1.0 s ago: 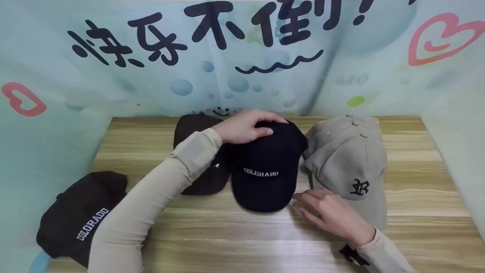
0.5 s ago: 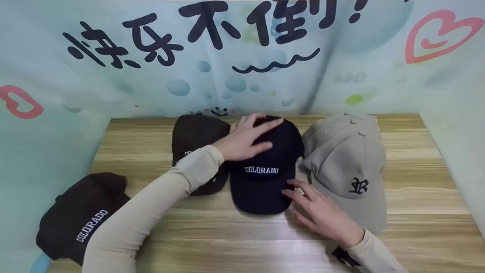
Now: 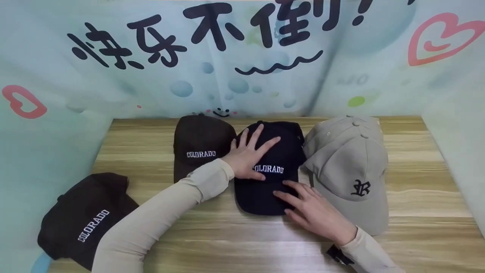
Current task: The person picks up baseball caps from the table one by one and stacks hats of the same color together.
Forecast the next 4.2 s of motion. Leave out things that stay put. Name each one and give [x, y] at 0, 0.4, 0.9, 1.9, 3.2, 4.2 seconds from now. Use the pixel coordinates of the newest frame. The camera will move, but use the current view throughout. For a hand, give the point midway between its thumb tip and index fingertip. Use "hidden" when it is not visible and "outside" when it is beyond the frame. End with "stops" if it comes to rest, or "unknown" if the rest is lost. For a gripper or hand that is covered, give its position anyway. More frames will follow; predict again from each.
brown COLORADO cap: [85, 218] [85, 218] [85, 218] [105, 226] [111, 215] [136, 205]
right hand: [278, 196] [279, 199] [280, 200] [235, 201] [209, 197] [218, 207]

